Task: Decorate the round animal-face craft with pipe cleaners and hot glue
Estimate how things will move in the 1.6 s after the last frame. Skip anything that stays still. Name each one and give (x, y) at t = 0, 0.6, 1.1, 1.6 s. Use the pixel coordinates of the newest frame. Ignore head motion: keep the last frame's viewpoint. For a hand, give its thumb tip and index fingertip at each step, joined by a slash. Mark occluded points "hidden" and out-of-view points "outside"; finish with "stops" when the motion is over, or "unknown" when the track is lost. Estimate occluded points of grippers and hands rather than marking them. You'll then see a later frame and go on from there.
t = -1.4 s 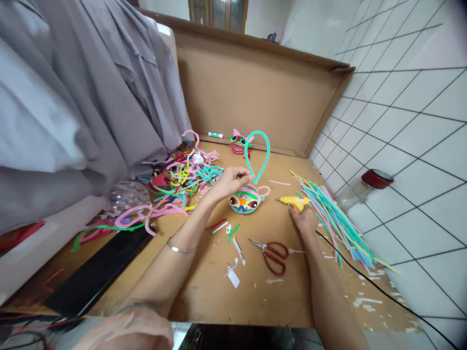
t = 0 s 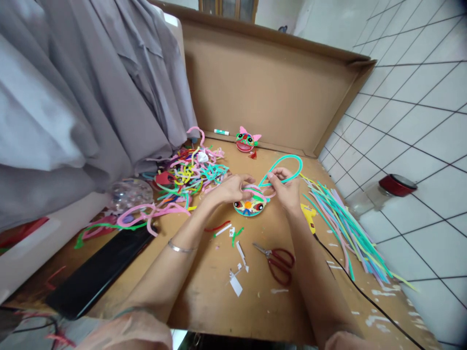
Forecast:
teal pipe cleaner loop: (284, 169) (276, 173) stops
right hand: (268, 173)/(270, 176) (261, 179)/(263, 182) stops

